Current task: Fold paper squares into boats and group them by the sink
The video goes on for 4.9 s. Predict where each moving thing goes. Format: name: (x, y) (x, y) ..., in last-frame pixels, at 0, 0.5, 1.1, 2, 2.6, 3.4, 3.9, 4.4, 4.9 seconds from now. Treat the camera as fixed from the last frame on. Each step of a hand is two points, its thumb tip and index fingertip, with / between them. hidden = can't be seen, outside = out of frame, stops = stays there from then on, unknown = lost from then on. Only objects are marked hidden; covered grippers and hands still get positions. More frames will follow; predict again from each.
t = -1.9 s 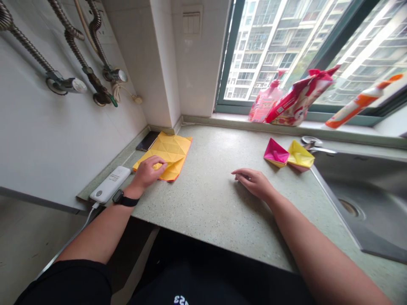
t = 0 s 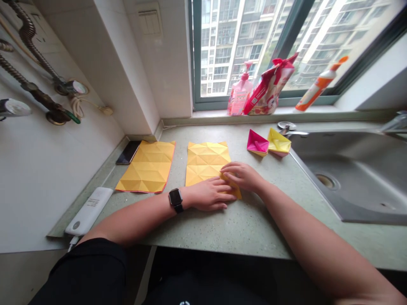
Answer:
left hand: (228, 209)/(236, 202) (228, 218)/(240, 203) (229, 220)/(241, 201) (226, 212)/(241, 202) (224, 211)/(238, 197) (203, 202)/(212, 182) (211, 197)/(211, 192) (201, 177)/(199, 181) (196, 178)/(190, 169)
right hand: (224, 174)/(220, 176) (210, 181)/(201, 175) (192, 156)/(188, 146) (211, 151)/(213, 141) (219, 167)/(219, 155) (223, 165)/(221, 159) (223, 166)/(219, 161) (237, 165)/(222, 166) (227, 167)/(223, 167)

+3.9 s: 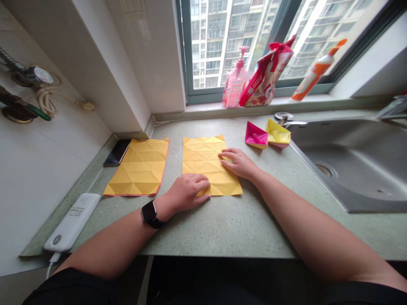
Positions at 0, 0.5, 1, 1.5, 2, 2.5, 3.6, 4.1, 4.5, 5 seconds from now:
yellow creased paper sheet: (208, 165) (205, 161) (205, 156) (207, 165) (207, 165) (203, 166) stops
left hand: (209, 196)/(209, 190) (197, 176)/(196, 179) (192, 178)/(185, 167) (183, 164)/(182, 164) (183, 169)/(176, 149) (199, 177)/(203, 164) (202, 191)/(209, 189) (189, 192)/(180, 198) (199, 178)/(202, 166) (202, 182)/(201, 166)
right hand: (221, 161)/(216, 157) (236, 160)/(219, 162) (226, 162)/(221, 163) (226, 162)/(223, 155) (228, 161)/(229, 142) (209, 172)/(202, 161) (209, 181)/(203, 165) (208, 181)/(203, 165) (207, 181)/(202, 164) (213, 181)/(209, 163)

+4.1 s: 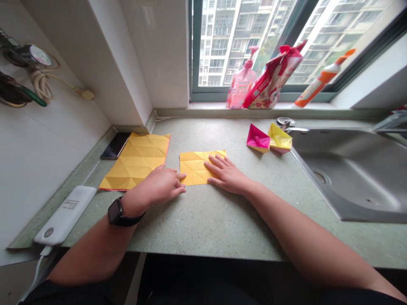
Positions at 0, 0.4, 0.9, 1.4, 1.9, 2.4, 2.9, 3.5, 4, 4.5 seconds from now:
yellow creased paper sheet: (203, 167) (204, 166) (203, 166) (205, 166) (204, 166) (205, 165) (204, 167) (205, 162) (207, 164) (210, 172)
left hand: (189, 191)/(179, 196) (199, 177)/(203, 165) (202, 181)/(201, 164) (200, 180)/(199, 164) (200, 182)/(195, 162) (200, 184)/(193, 159) (194, 182)/(196, 171) (190, 174)/(196, 168) (191, 172)/(194, 173) (186, 173)/(190, 174)
right hand: (207, 180)/(202, 164) (206, 180)/(202, 163) (212, 180)/(209, 162) (232, 180)/(225, 157) (213, 176)/(207, 164) (218, 167)/(217, 153) (216, 183)/(208, 170) (220, 169)/(213, 169) (222, 170)/(215, 156) (220, 171)/(213, 170)

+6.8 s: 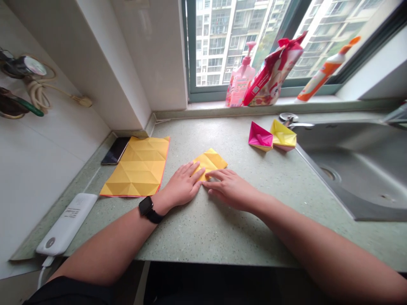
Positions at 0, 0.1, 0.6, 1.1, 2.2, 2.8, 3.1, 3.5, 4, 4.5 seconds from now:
yellow creased paper sheet: (208, 164) (208, 164) (208, 165) (205, 164) (205, 166) (205, 165) (205, 168) (186, 151) (193, 161) (197, 161)
left hand: (201, 182)/(205, 171) (201, 183)/(204, 171) (199, 183)/(204, 171) (201, 185)/(213, 178) (196, 193)/(199, 193) (190, 176)/(192, 166) (194, 176)/(198, 172) (180, 167)/(183, 146) (195, 181)/(201, 174) (195, 177)/(199, 179)
right hand: (210, 190)/(200, 187) (210, 187)/(203, 186) (232, 168)/(229, 172) (218, 178)/(212, 179) (233, 168)/(231, 168) (219, 178)/(215, 180) (218, 180)/(212, 179) (217, 179)/(207, 169) (216, 179)/(205, 171) (214, 178)/(207, 176)

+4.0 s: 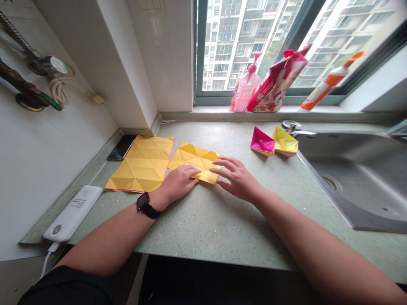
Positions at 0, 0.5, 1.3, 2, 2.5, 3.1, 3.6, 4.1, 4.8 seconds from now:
yellow creased paper sheet: (196, 161) (200, 162) (204, 172) (203, 169) (205, 167) stops
left hand: (197, 181)/(203, 175) (197, 177)/(201, 179) (204, 196)/(216, 190) (204, 196)/(213, 194) (208, 195)/(216, 190) (206, 193)/(210, 195) stops
right hand: (217, 180)/(207, 171) (216, 179)/(209, 177) (226, 180)/(214, 170) (219, 174)/(214, 165) (214, 180)/(210, 181) (213, 191)/(208, 191) (219, 179)/(218, 185) (232, 167)/(231, 172) (214, 188)/(211, 191)

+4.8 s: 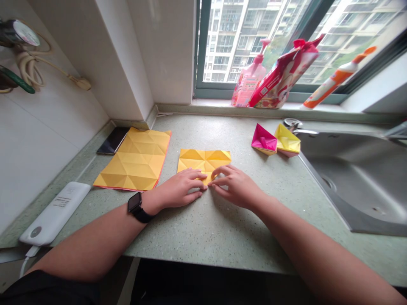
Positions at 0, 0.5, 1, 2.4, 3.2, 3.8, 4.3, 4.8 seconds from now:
left hand: (202, 194)/(208, 194) (201, 194)/(206, 194) (202, 194)/(207, 193) (189, 176)/(193, 168) (197, 179)/(198, 177) (201, 196)/(203, 194) (196, 192)/(199, 191) (177, 173)/(177, 176)
right hand: (212, 187)/(209, 189) (233, 161)/(231, 167) (219, 172)/(209, 164) (213, 181)/(208, 183) (213, 181)/(210, 183) (215, 182)/(201, 184) stops

